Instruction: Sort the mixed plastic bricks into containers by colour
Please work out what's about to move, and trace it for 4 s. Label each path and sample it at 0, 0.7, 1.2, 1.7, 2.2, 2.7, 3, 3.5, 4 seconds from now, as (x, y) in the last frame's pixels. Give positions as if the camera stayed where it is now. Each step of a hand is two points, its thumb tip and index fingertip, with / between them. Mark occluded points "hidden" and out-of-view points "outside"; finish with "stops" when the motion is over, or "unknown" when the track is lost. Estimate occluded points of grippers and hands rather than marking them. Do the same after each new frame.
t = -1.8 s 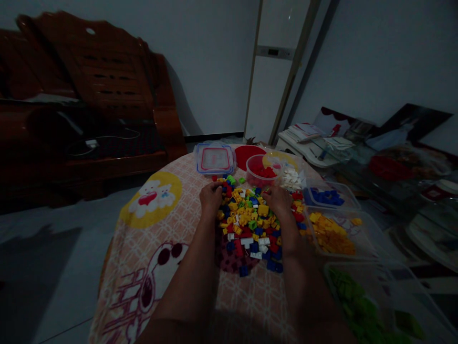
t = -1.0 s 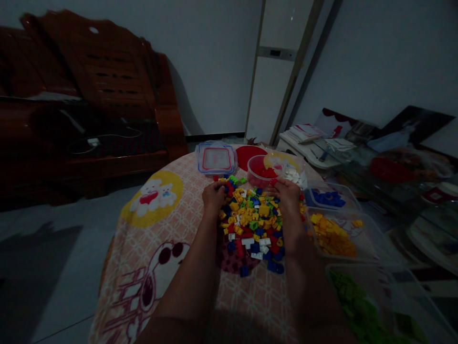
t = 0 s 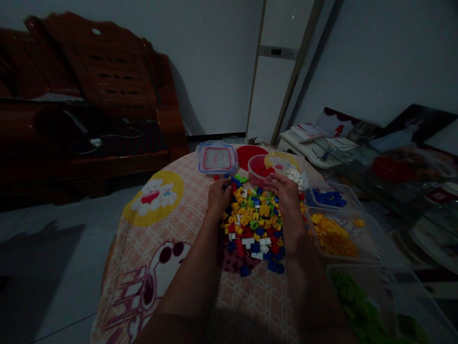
small red brick: hidden hidden (233, 191) (249, 185) (264, 180) hidden hidden hidden hidden
small red brick: hidden hidden hidden hidden hidden hidden hidden (232, 192) (256, 181)
left hand: (229, 188)/(232, 182) (233, 193)/(236, 189) (233, 192)/(237, 190) (250, 188)/(248, 184) (237, 184)/(238, 181) (226, 186)/(230, 182) (230, 192)/(233, 186) (232, 191)/(233, 189) (250, 187)/(251, 180)
right hand: (271, 181)/(270, 176) (273, 182)/(271, 178) (270, 181)/(268, 180) (250, 186)/(250, 184) (266, 177)/(270, 180) (264, 179)/(264, 177) (261, 182)/(258, 180) (259, 184)/(256, 182) (262, 181)/(262, 177)

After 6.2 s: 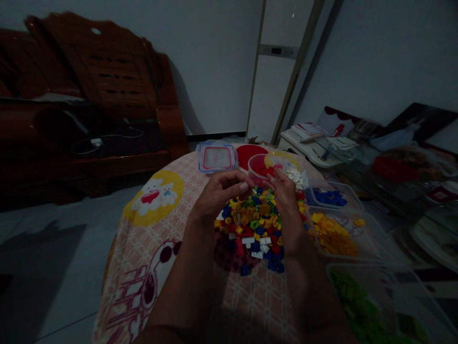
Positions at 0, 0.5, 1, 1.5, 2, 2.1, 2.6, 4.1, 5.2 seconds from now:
small red brick: hidden hidden hidden hidden (282, 210) (272, 196) (279, 181) hidden hidden
right hand: (270, 177)/(271, 168) (277, 177)/(276, 171) (295, 218)/(289, 221) (300, 243)/(294, 259) (298, 243)/(294, 260) (295, 243)/(293, 261) (295, 243)/(291, 259) (296, 243)/(293, 260) (300, 243)/(296, 260)

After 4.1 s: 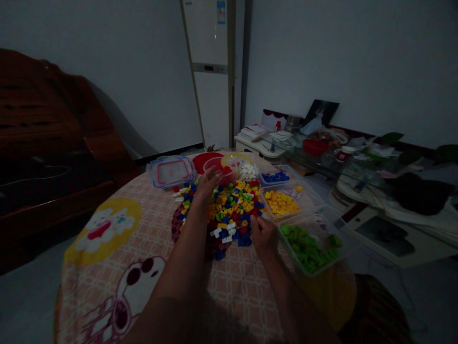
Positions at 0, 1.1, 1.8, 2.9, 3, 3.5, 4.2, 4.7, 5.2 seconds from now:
small red brick: hidden (253, 204) (218, 176) hidden hidden hidden hidden hidden hidden
left hand: (221, 174)/(217, 168) (252, 207)/(254, 207) (219, 176)/(216, 172) (253, 203)/(256, 201) (251, 199)/(254, 197) (219, 174)/(215, 167) (249, 210)/(253, 211) stops

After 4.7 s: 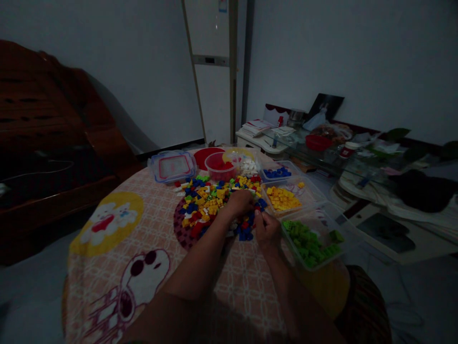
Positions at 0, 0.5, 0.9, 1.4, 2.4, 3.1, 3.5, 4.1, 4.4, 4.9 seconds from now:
small red brick: hidden (253, 203) (231, 177) hidden hidden hidden hidden hidden hidden hidden
small red brick: hidden hidden hidden hidden hidden (236, 213) (236, 213) (238, 210) (238, 209) (238, 195)
left hand: (250, 206)/(251, 206) (251, 205)/(252, 205) (233, 178)/(232, 179) (237, 179)/(237, 175) (250, 188)/(251, 187) (215, 171)/(214, 166) (215, 186)/(215, 186) (235, 214)/(240, 210) (231, 214)/(238, 212) (238, 195)/(237, 196)

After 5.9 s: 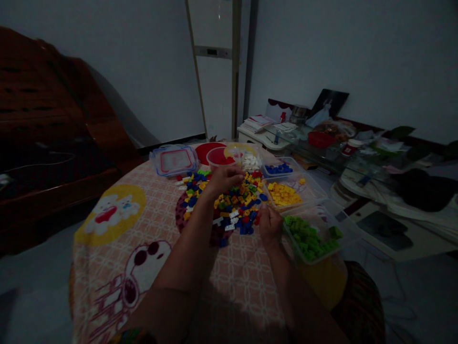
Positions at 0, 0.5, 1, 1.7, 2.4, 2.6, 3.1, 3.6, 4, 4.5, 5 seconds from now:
small red brick: (245, 220) (245, 212) (245, 205) (251, 198) (232, 176) hidden hidden hidden hidden hidden hidden
small red brick: hidden hidden hidden hidden hidden hidden (258, 220) (259, 217) (259, 215) (239, 183) hidden
left hand: (245, 177)/(244, 176) (244, 225)/(248, 218) (249, 206)/(245, 209) (254, 208)/(251, 201) (235, 177)/(232, 174) (227, 169)/(222, 160) (256, 207)/(259, 209) (259, 220)/(260, 220) (257, 221)/(257, 223) (243, 187)/(242, 184) (223, 166)/(219, 158)
right hand: (263, 206)/(260, 219) (271, 206)/(261, 217) (269, 206)/(260, 218) (256, 206)/(254, 215) (256, 206)/(255, 213) (253, 208)/(253, 213) (273, 207)/(267, 211) (275, 207)/(270, 209) (271, 207)/(266, 211) (267, 209)/(264, 207) (265, 208)/(261, 210)

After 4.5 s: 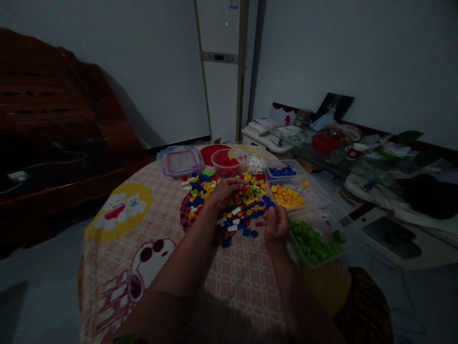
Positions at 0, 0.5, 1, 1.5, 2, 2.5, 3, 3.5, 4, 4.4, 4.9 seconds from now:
small red brick: hidden hidden hidden (267, 207) (246, 183) (233, 163) hidden hidden hidden hidden hidden
flat red brick: (260, 224) (260, 224) (260, 224) (260, 224) (260, 224) (260, 224) (259, 213) (258, 203) (225, 176) hidden hidden
left hand: (246, 188)/(245, 185) (227, 167)/(223, 159) (265, 205)/(267, 205) (264, 211)/(266, 210) (249, 182)/(246, 182) (230, 168)/(226, 161) (263, 220)/(260, 223) (257, 211)/(256, 211) (229, 174)/(228, 173) (225, 170)/(223, 163) (214, 165)/(216, 162)
right hand: (270, 210)/(267, 209) (268, 210)/(264, 211) (285, 208)/(278, 210) (281, 208)/(274, 212) (274, 208)/(269, 212) (270, 209)/(267, 210) (276, 207)/(270, 211) (275, 208)/(270, 211) (271, 208)/(267, 211) (269, 208)/(265, 210) (248, 214)/(249, 206)

